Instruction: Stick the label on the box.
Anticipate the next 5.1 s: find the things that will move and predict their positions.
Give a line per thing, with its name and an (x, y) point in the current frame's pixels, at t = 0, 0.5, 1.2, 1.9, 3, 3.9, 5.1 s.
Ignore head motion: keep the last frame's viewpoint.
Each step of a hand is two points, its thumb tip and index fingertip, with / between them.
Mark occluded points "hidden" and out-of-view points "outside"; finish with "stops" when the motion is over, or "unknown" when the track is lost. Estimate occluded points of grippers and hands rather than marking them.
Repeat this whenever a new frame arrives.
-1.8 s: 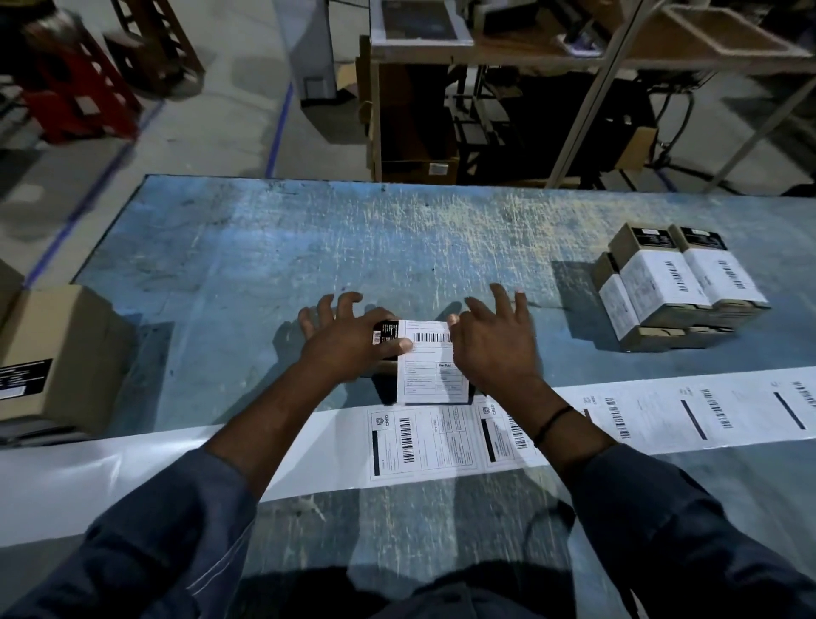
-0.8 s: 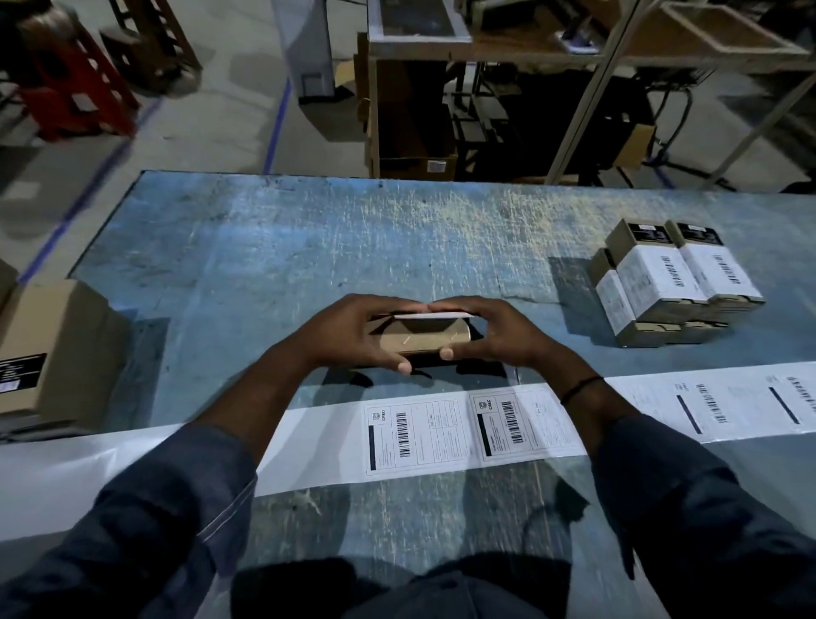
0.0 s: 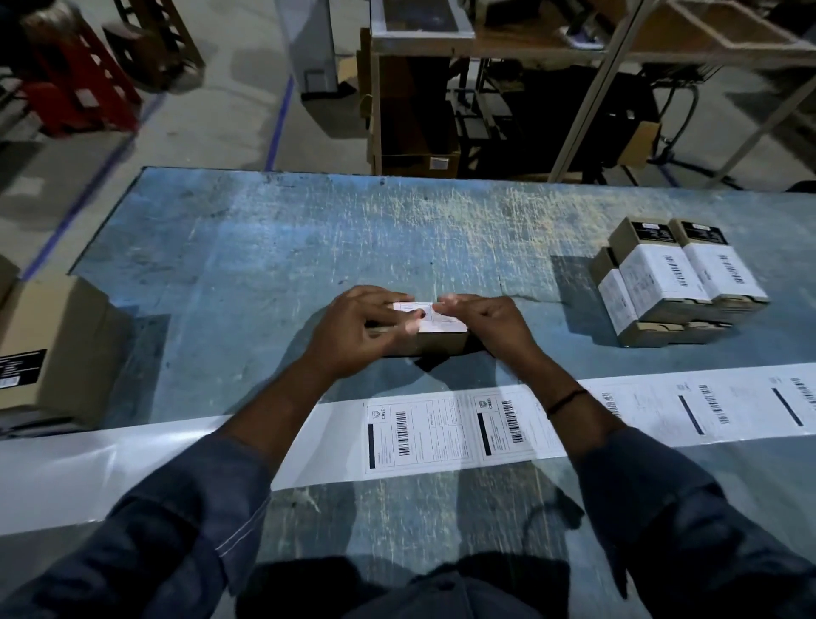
small cardboard box with black sticker: (416, 331) (413, 331) (417, 330) (423, 328) (415, 327) (418, 329) (480, 322)
white shipping label: (430, 318) (428, 317) (428, 316) (431, 316) (421, 315) (428, 316) (484, 334)
left hand: (417, 322)/(415, 314) (429, 332)/(411, 314) (394, 330)/(393, 291) (413, 327)/(417, 303) (405, 324)/(416, 304) (394, 325)/(412, 304) (455, 321)/(472, 319)
right hand: (442, 309)/(438, 308) (438, 330)/(437, 309) (462, 328)/(459, 296) (448, 322)/(439, 296) (432, 337)/(440, 295) (463, 328)/(449, 301) (492, 322)/(495, 313)

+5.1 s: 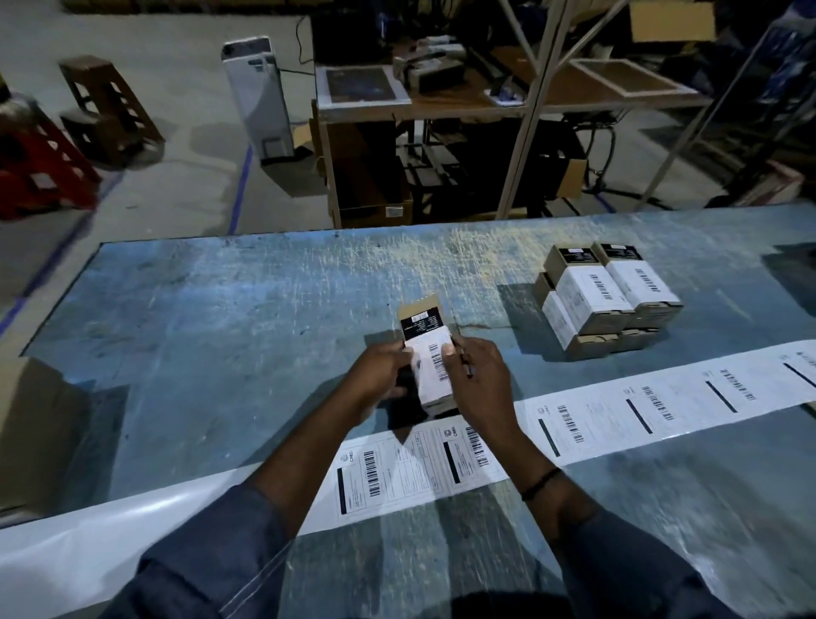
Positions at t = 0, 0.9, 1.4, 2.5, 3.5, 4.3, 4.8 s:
small cardboard box with black sticker: (428, 354) (508, 317) (650, 251) (638, 263) stops
white shipping label: (433, 364) (515, 330) (661, 255) (649, 263) (643, 268) stops
small cardboard box with black sticker: (28, 424) (28, 424) (28, 424) (28, 424) (28, 424) outside (182, 362)
left hand: (411, 356)/(426, 352) (496, 337)/(484, 303) (598, 291)/(602, 280) (629, 322)/(587, 288) (342, 367)/(317, 345) outside (141, 411)/(108, 379)
right hand: (443, 353)/(446, 343) (513, 346)/(541, 306) (650, 267)/(675, 248) (666, 267)/(644, 271) (368, 373)/(367, 333) outside/(24, 352) (251, 349)/(258, 326)

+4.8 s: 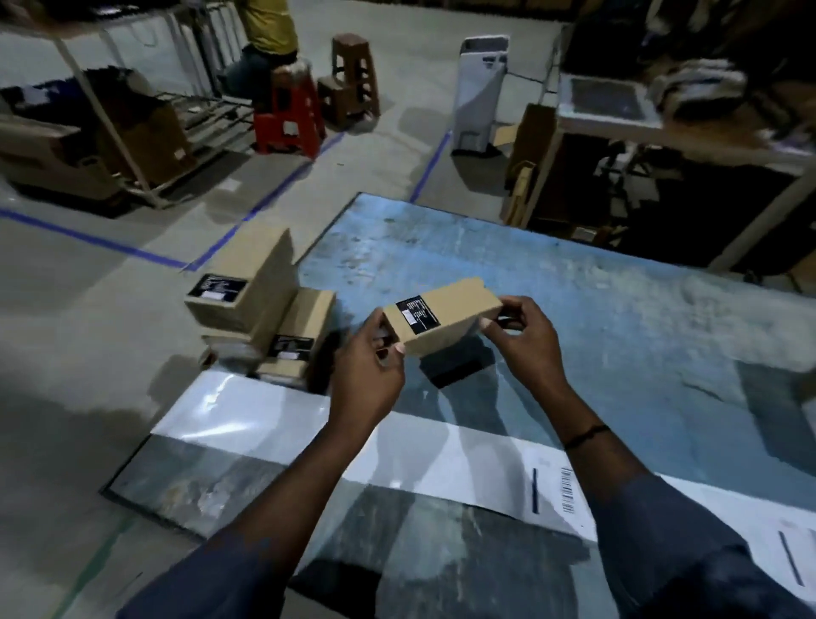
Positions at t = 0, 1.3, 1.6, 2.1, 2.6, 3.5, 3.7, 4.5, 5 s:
small cardboard box with black sticker: (441, 316) (584, 355) stops
white shipping label: (570, 493) (579, 498) (570, 502) (557, 503) (558, 501) (540, 511) (539, 512) (542, 513) (618, 506)
long strip of label backing paper: (472, 468) (515, 487) (495, 489) (481, 493) (479, 494) (467, 502) (466, 503) (469, 492) (501, 470)
left hand: (406, 344)/(386, 308) (515, 472)/(509, 435) (504, 477)/(509, 471) (502, 476)/(512, 466) (498, 483)/(529, 433) (482, 503)/(486, 487) (481, 504)/(481, 491) (470, 486)/(477, 472) (440, 457)/(443, 441)
right hand: (491, 326)/(503, 308) (534, 492)/(548, 489) (513, 483)/(538, 485) (503, 486)/(526, 502) (511, 491)/(512, 498) (493, 478)/(512, 494) (483, 485)/(505, 495) (517, 488)/(523, 510) (681, 511)/(685, 519)

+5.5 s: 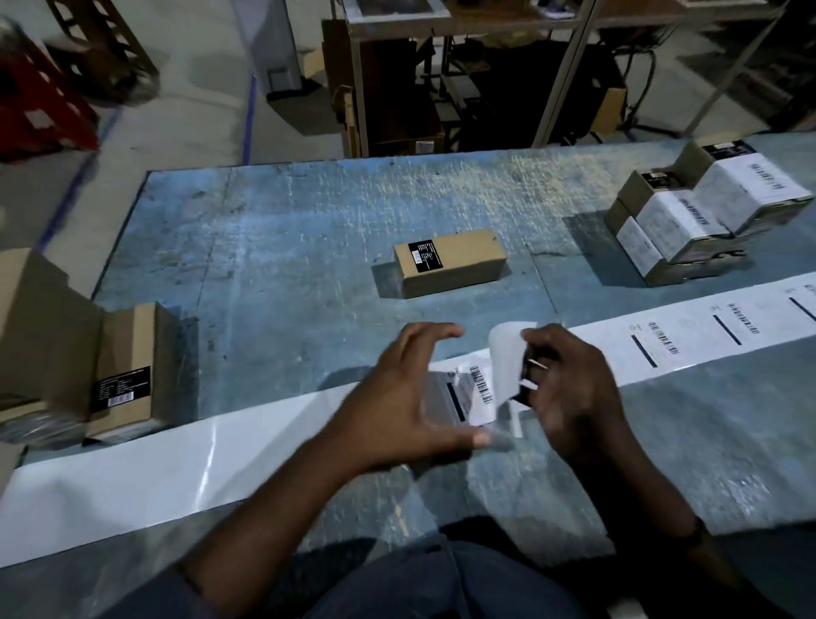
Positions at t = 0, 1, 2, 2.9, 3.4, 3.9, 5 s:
white shipping label: (500, 370) (529, 277) (471, 252) (472, 254) (471, 254) (474, 244) (470, 264)
left hand: (492, 431)/(468, 330) (444, 276)/(444, 269) (436, 249)/(426, 243) (440, 249)/(427, 244) (440, 250)/(426, 244) (437, 249)/(430, 241) (437, 251)/(422, 247)
right hand: (518, 336)/(519, 345) (557, 268)/(557, 276) (493, 247)/(505, 253) (488, 241)/(506, 255) (486, 238)/(506, 254) (440, 261)/(433, 240) (496, 228)/(498, 243)

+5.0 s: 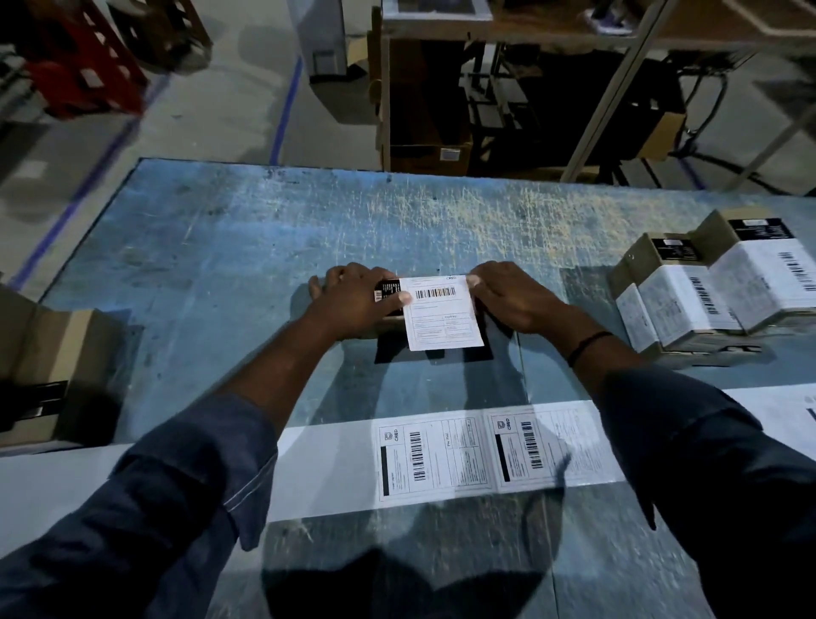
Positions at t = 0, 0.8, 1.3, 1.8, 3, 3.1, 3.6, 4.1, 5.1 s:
small cardboard box with black sticker: (425, 306) (425, 328) (425, 331) (426, 333) (427, 330) (426, 330) (426, 329) (430, 329) (433, 330)
white shipping label: (440, 311) (444, 289) (441, 317) stops
left hand: (403, 293)/(393, 282) (403, 329)/(409, 304) (412, 346)/(419, 304) (422, 336)/(416, 319) (399, 331)/(407, 292) (399, 334)/(404, 292) (409, 344)/(408, 318) (424, 332)/(409, 302) (424, 328)/(417, 310)
right hand: (471, 279)/(478, 291) (451, 318)/(460, 319) (458, 340)/(450, 309) (447, 300)/(447, 313) (470, 333)/(466, 293) (472, 330)/(472, 296) (459, 343)/(470, 316) (464, 329)/(470, 312) (478, 325)/(472, 314)

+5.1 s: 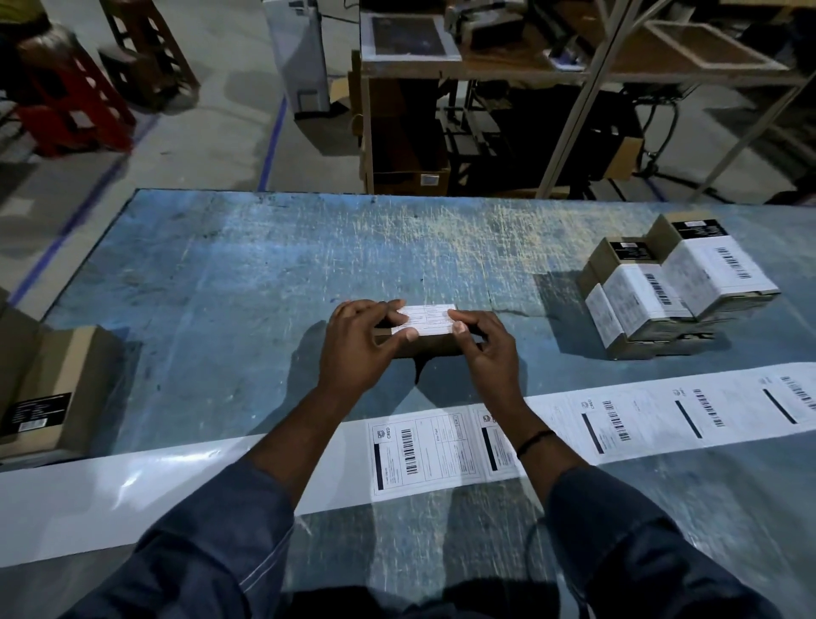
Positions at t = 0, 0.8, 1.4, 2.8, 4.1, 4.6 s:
small cardboard box with black sticker: (418, 331) (407, 343) (402, 357) (462, 344) (696, 259) (690, 265)
white shipping label: (425, 320) (419, 341) (408, 351) (471, 353) (696, 263) (692, 273)
left hand: (410, 328)/(402, 313) (384, 372)/(382, 325) (394, 373)/(382, 330) (438, 359)/(425, 334) (627, 285)/(641, 243) (502, 300)/(521, 277)
right hand: (459, 324)/(453, 314) (445, 368)/(449, 319) (418, 379)/(434, 332) (463, 385)/(479, 331) (663, 288)/(702, 268) (540, 311)/(554, 289)

